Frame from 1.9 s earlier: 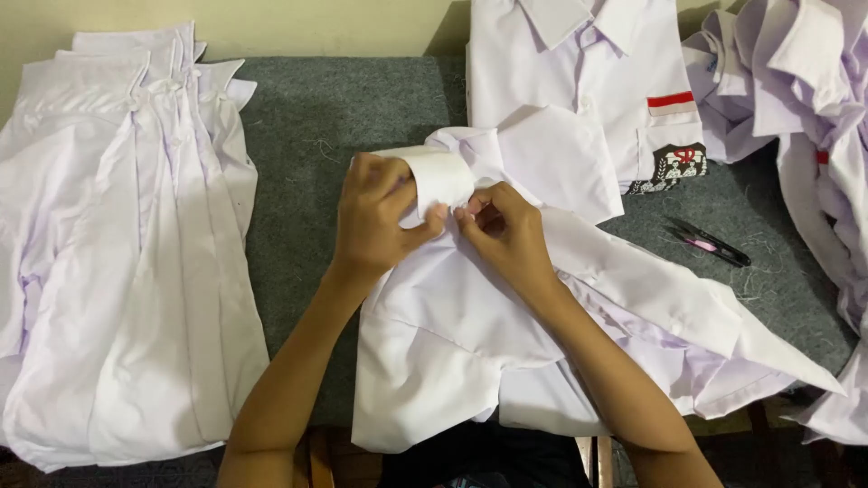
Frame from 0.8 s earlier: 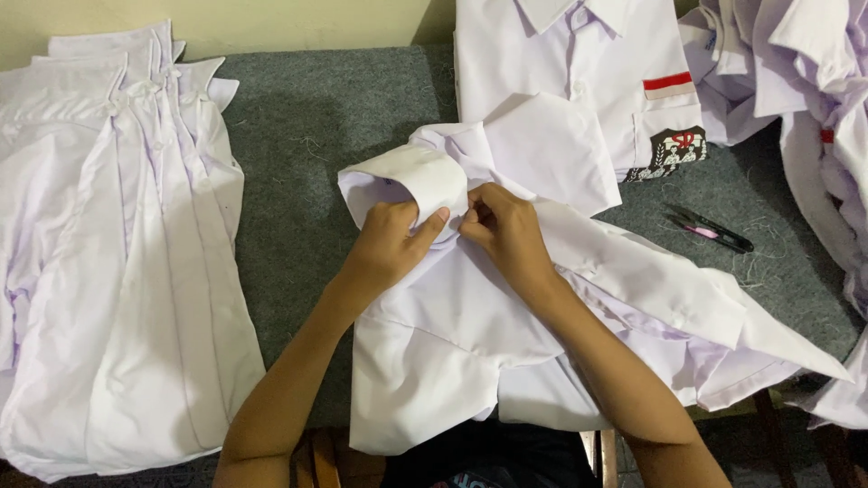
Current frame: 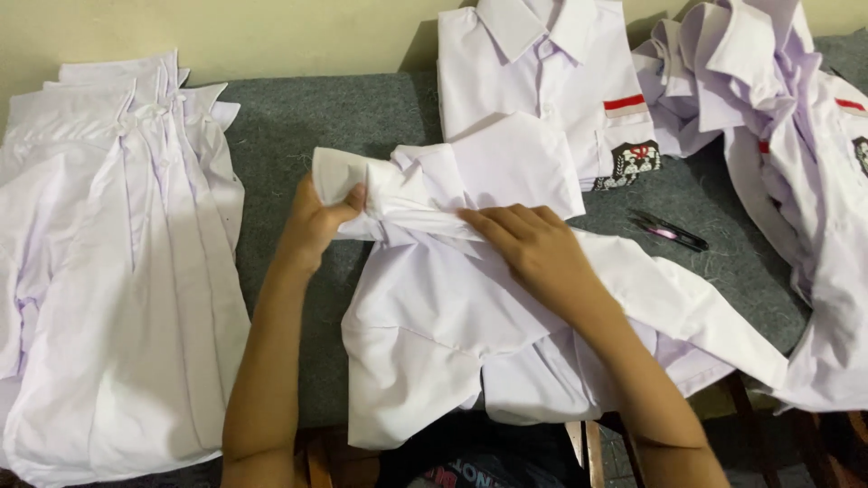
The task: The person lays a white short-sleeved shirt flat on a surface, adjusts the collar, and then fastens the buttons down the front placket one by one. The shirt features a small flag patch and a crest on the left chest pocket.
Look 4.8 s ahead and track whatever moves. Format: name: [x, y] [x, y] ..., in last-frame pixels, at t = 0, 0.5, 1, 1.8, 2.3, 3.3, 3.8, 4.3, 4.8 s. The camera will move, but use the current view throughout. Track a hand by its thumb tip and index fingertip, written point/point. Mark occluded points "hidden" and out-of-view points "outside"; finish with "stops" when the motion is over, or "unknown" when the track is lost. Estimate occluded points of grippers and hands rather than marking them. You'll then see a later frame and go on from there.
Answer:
white short-sleeved shirt with crest: [499, 285] [496, 279] [472, 289] [503, 298] [503, 308] [513, 309] [510, 314] [490, 270] [496, 270]
left hand: [363, 194]/[355, 172] [326, 179]/[305, 155] unknown
right hand: [500, 238]/[469, 216] [731, 271]/[702, 236] [791, 219]/[763, 198] [763, 263]/[762, 257] unknown

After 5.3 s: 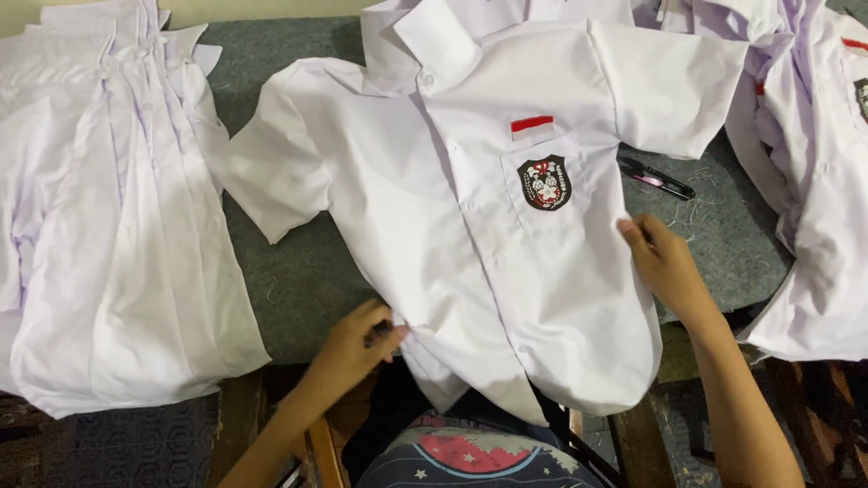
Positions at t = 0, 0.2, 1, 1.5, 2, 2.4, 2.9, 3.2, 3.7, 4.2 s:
white short-sleeved shirt with crest: [475, 224] [467, 220] [460, 234] [453, 241] [464, 235] [467, 224] [464, 222] [463, 226] [456, 235] [462, 226]
left hand: [401, 332]/[391, 335] [313, 351]/[320, 348] [325, 378]/[339, 365] [238, 282]/[253, 267] [269, 130]/[248, 145] [256, 130]/[230, 152] [191, 163]/[169, 135] [312, 190]/[307, 152] [497, 177]/[522, 161] [651, 91]/[640, 70]
right hand: [623, 227]/[626, 248] [633, 260]/[638, 280] [597, 265]/[597, 255] [574, 210]/[583, 210] [497, 90]/[512, 75] [524, 67]/[547, 67] [529, 64]/[549, 55] [526, 94]/[521, 74] [728, 171]/[758, 160] [741, 184]/[728, 184]

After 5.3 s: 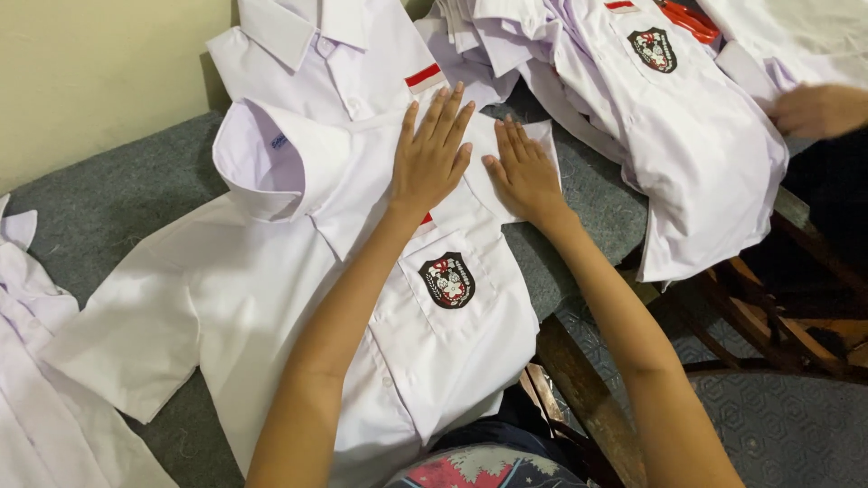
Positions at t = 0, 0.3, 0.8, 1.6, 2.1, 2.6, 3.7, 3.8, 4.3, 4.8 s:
white short-sleeved shirt with crest: [359, 291] [359, 292] [367, 300] [366, 295] [370, 295] [372, 295] [373, 296] [373, 299] [368, 303] [377, 303]
left hand: [472, 140]/[474, 98] [469, 139]/[473, 103] [380, 220]/[393, 208] [159, 215]/[142, 198] [257, 122]/[264, 135] [251, 118]/[271, 138] [319, 127]/[300, 162] [316, 124]/[288, 166] [313, 116]/[285, 160] [319, 123]/[319, 166]
right hand: [486, 157]/[498, 120] [509, 153]/[521, 123] [383, 193]/[369, 156] [338, 131]/[330, 126] [314, 116]/[321, 116] [315, 120]/[312, 133] [338, 167]/[359, 170] [338, 170]/[360, 189] [345, 207]/[342, 182] [372, 199]/[361, 195]

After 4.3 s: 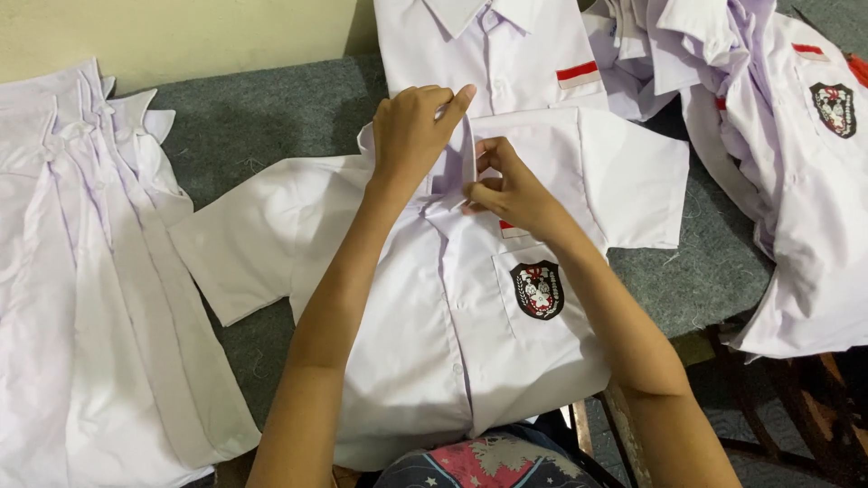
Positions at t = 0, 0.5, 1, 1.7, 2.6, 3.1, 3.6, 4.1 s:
white short-sleeved shirt with crest: [454, 287] [459, 289] [457, 292] [453, 285] [445, 277] stops
left hand: [470, 89]/[427, 126] [472, 98]/[453, 141] [453, 90]/[429, 139] [425, 133]/[384, 113] [377, 125]/[383, 119] [399, 136]/[399, 146] [398, 161]/[403, 137] [408, 154]/[413, 146]
right hand: [470, 189]/[473, 162] [492, 187]/[482, 180] [486, 196]/[474, 192] [447, 92]/[452, 100] [448, 108]/[447, 114] [446, 86]/[445, 104] [464, 77]/[467, 99] [455, 76]/[461, 101]

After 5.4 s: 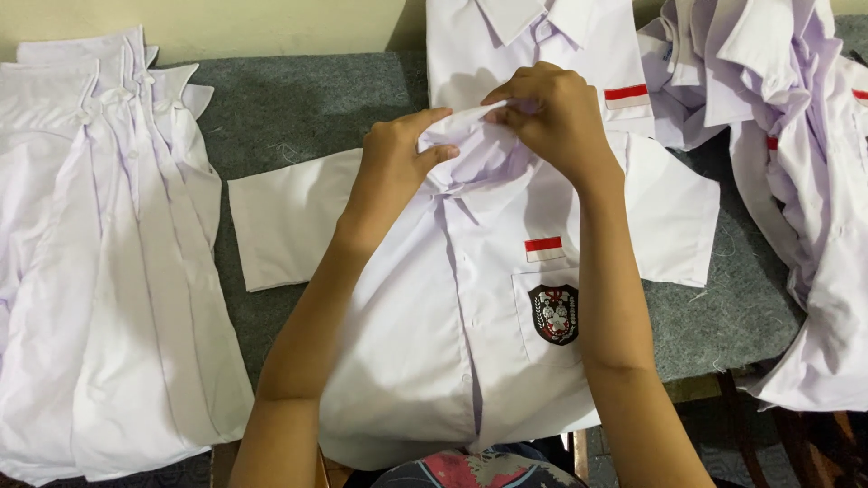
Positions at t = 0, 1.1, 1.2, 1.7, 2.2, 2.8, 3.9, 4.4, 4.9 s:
left hand: [455, 152]/[451, 114] [445, 131]/[437, 131] [442, 129]/[433, 136] [418, 131]/[426, 98] [417, 138]/[420, 119] [394, 126]/[440, 102] [440, 119]/[449, 134] [421, 115]/[443, 113] [429, 122]/[450, 128]
right hand: [494, 115]/[489, 106] [429, 179]/[451, 168] [423, 202]/[445, 193] [486, 140]/[476, 138] [493, 121]/[534, 138] [513, 123]/[525, 136] [477, 172]/[486, 172] [479, 154]/[486, 152] [470, 166]/[469, 154]

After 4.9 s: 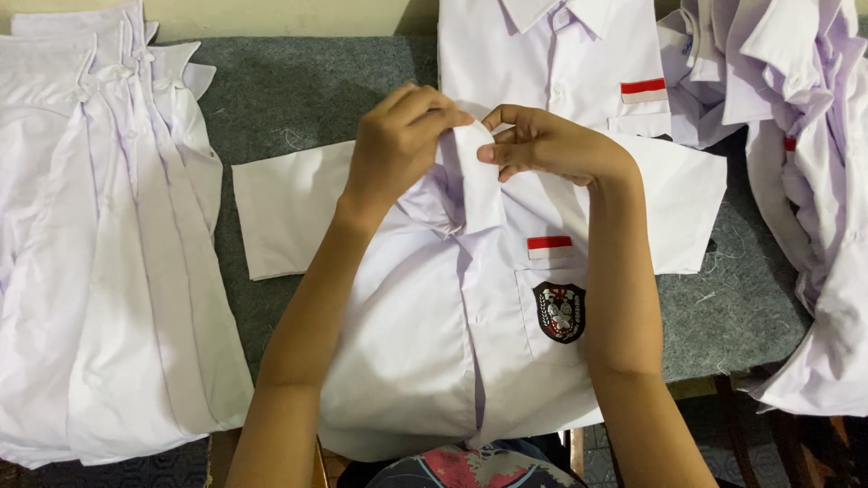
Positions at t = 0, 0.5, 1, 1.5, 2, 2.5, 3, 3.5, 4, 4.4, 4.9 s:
left hand: [443, 108]/[466, 116] [378, 151]/[393, 131] [351, 124]/[351, 129] [447, 115]/[446, 110] [476, 130]/[431, 132] [453, 100]/[447, 118] [428, 91]/[418, 131] [408, 97]/[416, 137] [380, 95]/[356, 114] [378, 86]/[377, 88] [425, 111]/[454, 101]
right hand: [483, 156]/[482, 143] [524, 149]/[527, 134] [592, 113]/[593, 110] [495, 93]/[489, 86] [479, 85]/[487, 74] [532, 120]/[544, 122] [520, 73]/[573, 101] [565, 75]/[570, 112] [591, 104]/[593, 108] [589, 86]/[587, 75] [440, 117]/[457, 119]

